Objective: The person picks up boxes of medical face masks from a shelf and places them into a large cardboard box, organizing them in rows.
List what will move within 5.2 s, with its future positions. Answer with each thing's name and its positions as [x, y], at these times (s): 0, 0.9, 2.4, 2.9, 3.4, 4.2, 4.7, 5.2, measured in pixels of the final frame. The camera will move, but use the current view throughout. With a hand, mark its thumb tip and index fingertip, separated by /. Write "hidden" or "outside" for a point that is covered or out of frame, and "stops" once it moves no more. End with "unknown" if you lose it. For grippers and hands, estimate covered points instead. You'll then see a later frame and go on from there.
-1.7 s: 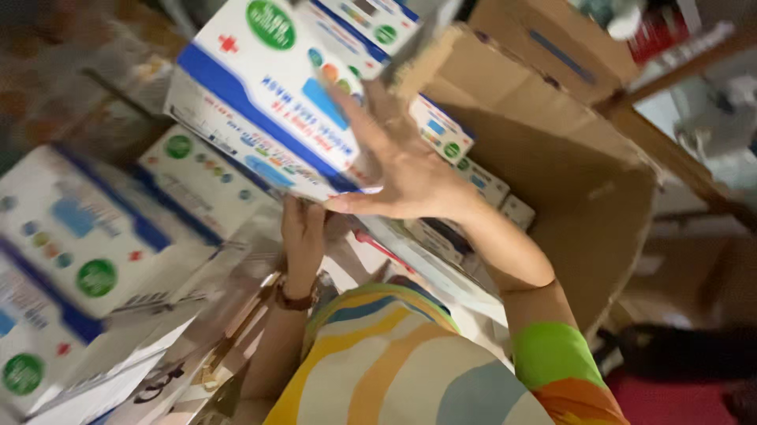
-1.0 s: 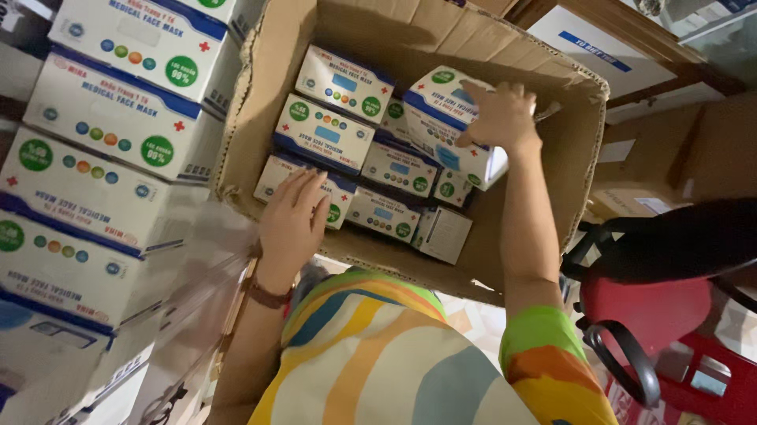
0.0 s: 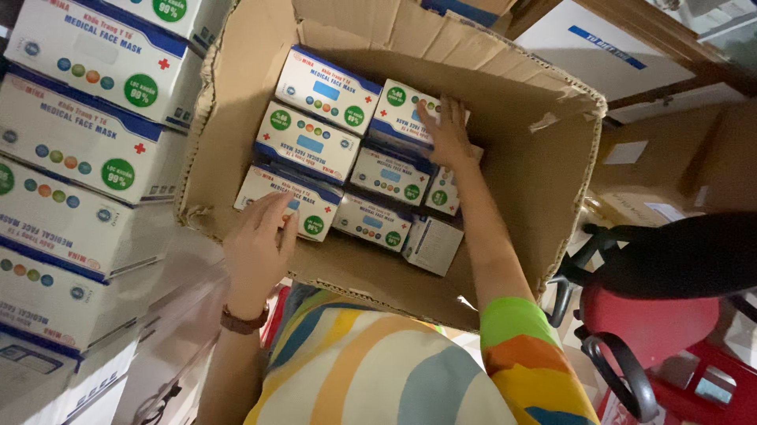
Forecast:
white and blue face mask box: [31, 378] [31, 378] outside outside [127, 240] [414, 186] [394, 178] [393, 176]
left hand: [294, 215]/[288, 194] [223, 262]/[211, 245] [124, 351]/[50, 381] [128, 347]/[52, 369] [191, 300]/[172, 268] [299, 242]/[294, 220] [290, 241]/[288, 221] [290, 237]/[289, 219]
right hand: [421, 156]/[417, 101] [280, 175]/[260, 165] outside outside [179, 329]/[61, 274] [414, 215]/[404, 160] [393, 207]/[381, 160] [389, 204]/[377, 161]

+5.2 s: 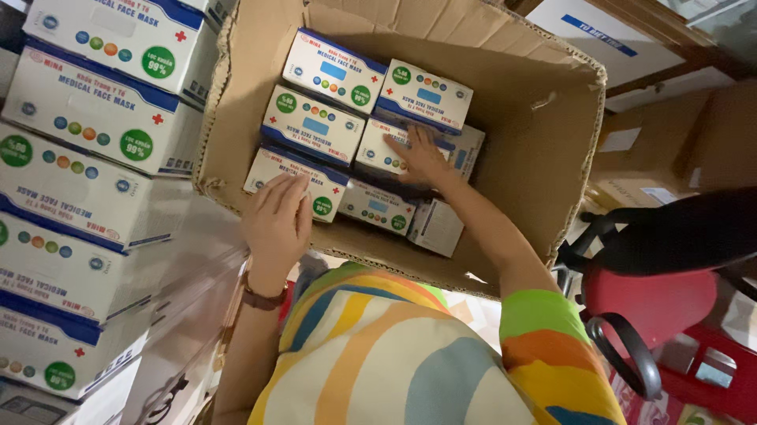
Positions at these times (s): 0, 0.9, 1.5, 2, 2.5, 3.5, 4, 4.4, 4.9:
white and blue face mask box: [426, 94] [427, 95] [422, 105] [420, 104] [429, 112] stops
white and blue face mask box: [24, 407] [24, 407] [24, 407] [24, 407] [24, 407] [24, 407] outside outside outside
left hand: [306, 195]/[305, 177] [300, 197]/[301, 179] [294, 199]/[294, 184] [295, 196]/[295, 180] [299, 200]/[298, 183] [99, 416]/[91, 408] outside/[109, 410] outside/[113, 377] [120, 363]/[127, 349]
right hand: [399, 181]/[385, 137] [416, 123]/[419, 84] [412, 137]/[399, 80] [402, 123]/[404, 84] [385, 112]/[387, 85] outside outside [46, 340]/outside [21, 411]/outside

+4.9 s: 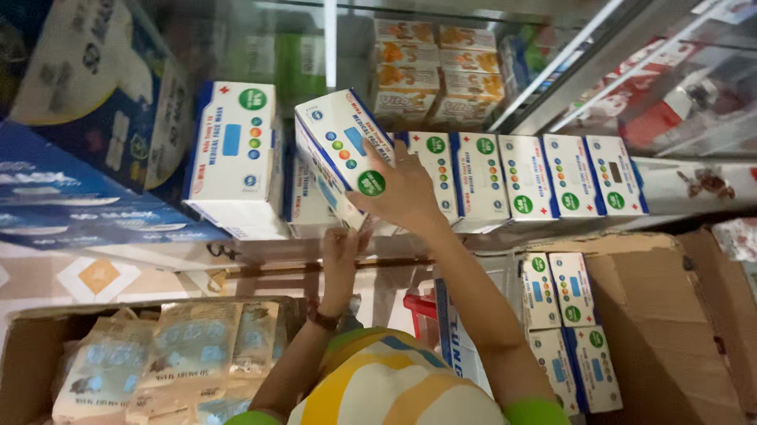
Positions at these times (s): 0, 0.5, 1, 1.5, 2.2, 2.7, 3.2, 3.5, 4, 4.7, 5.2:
white and blue face mask box: [345, 153] [465, 196] [622, 278] [576, 380] [507, 370] [504, 367] [504, 370] hidden hidden hidden hidden
white and blue face mask box: [234, 148] [234, 148] [234, 148] [234, 148] [234, 148] [234, 148] [234, 148] [234, 148] [234, 148] [151, 185] [148, 184]
left hand: [353, 233]/[355, 231] [435, 257]/[429, 221] [534, 319]/[537, 291] [543, 331]/[554, 323] [542, 331]/[551, 326] [540, 330]/[550, 324] [539, 341]/[551, 332] [520, 320]/[535, 310] [346, 230]/[321, 209] [220, 219]/[137, 220] [220, 227]/[155, 229]
right hand: [350, 201]/[367, 142] [468, 273]/[493, 208] [622, 371]/[711, 318] [554, 411]/[585, 363] [483, 392]/[509, 352] [481, 390]/[511, 351] [494, 386]/[508, 355] [516, 324]/[521, 306] [404, 325]/[388, 300] [380, 321]/[367, 303] [379, 312]/[365, 292]

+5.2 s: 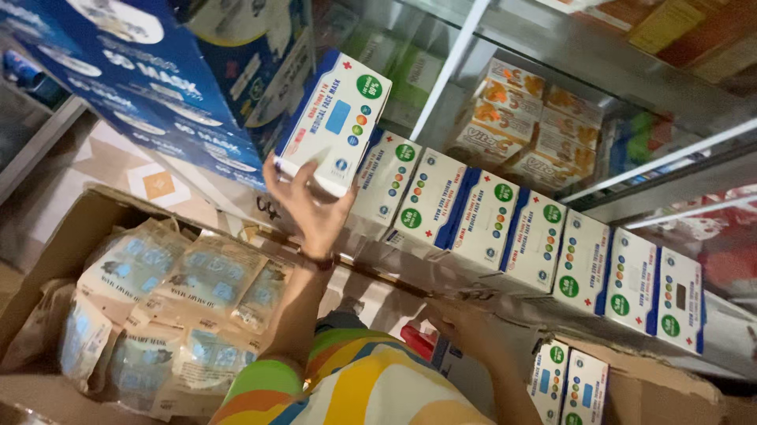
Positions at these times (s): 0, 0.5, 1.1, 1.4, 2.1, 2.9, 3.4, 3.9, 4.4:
white and blue face mask box: [335, 122] [519, 180] [641, 297] [647, 377] outside outside outside outside outside
left hand: [352, 180]/[311, 159] [440, 170]/[436, 136] [569, 249]/[578, 218] [598, 343]/[632, 304] outside [613, 402]/[632, 396] [606, 393]/[626, 389] [604, 390]/[621, 383] [599, 384]/[618, 378]
right hand: [433, 321]/[427, 297] [458, 299]/[457, 271] [494, 384]/[495, 349] outside outside outside outside outside outside

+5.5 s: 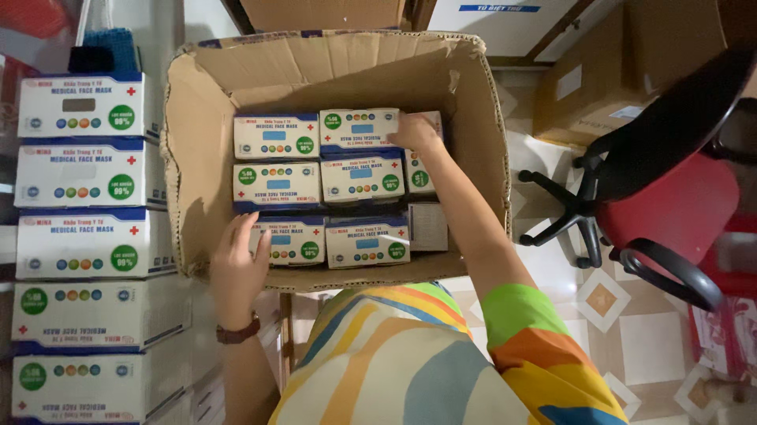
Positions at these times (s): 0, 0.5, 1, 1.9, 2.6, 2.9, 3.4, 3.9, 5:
left hand: [265, 233]/[252, 214] [268, 227]/[256, 210] [226, 249]/[221, 238] [182, 379]/[172, 383] outside outside outside outside outside
right hand: [383, 142]/[397, 118] [315, 305]/[281, 272] [310, 296]/[284, 279] [220, 341]/[220, 337] [214, 407]/[208, 401] [191, 394]/[192, 386] [211, 395]/[205, 391] outside [204, 423]/[162, 422]

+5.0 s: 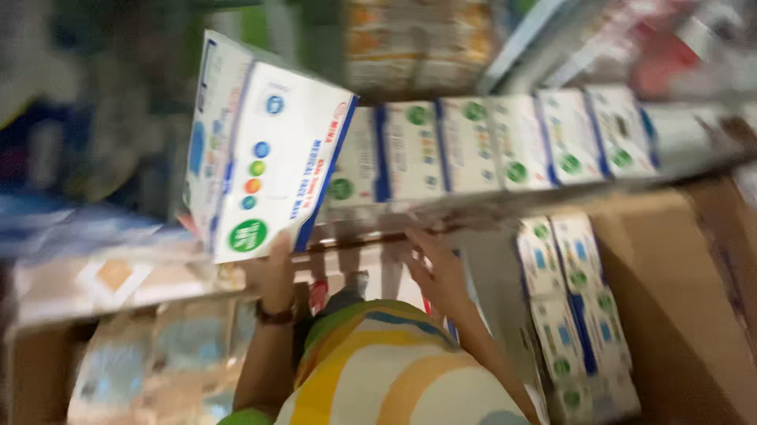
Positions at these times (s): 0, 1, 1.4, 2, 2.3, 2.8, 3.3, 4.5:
white and blue face mask box: [272, 156] outside outside [733, 368] [645, 299] [532, 235] [515, 233] [516, 260]
left hand: [283, 236]/[264, 228] [605, 329]/[667, 272] [561, 276]/[586, 254] [546, 247]/[557, 233] [513, 221]/[520, 213] [473, 224]/[482, 217] [458, 223]/[467, 217] [309, 183]/[266, 166]
right hand: [409, 262]/[412, 231] [644, 370]/[719, 351] [725, 416]/outside [676, 374]/outside [579, 296]/[641, 265] [489, 245]/[529, 205] [507, 234]/[537, 210] [527, 240]/[540, 221]

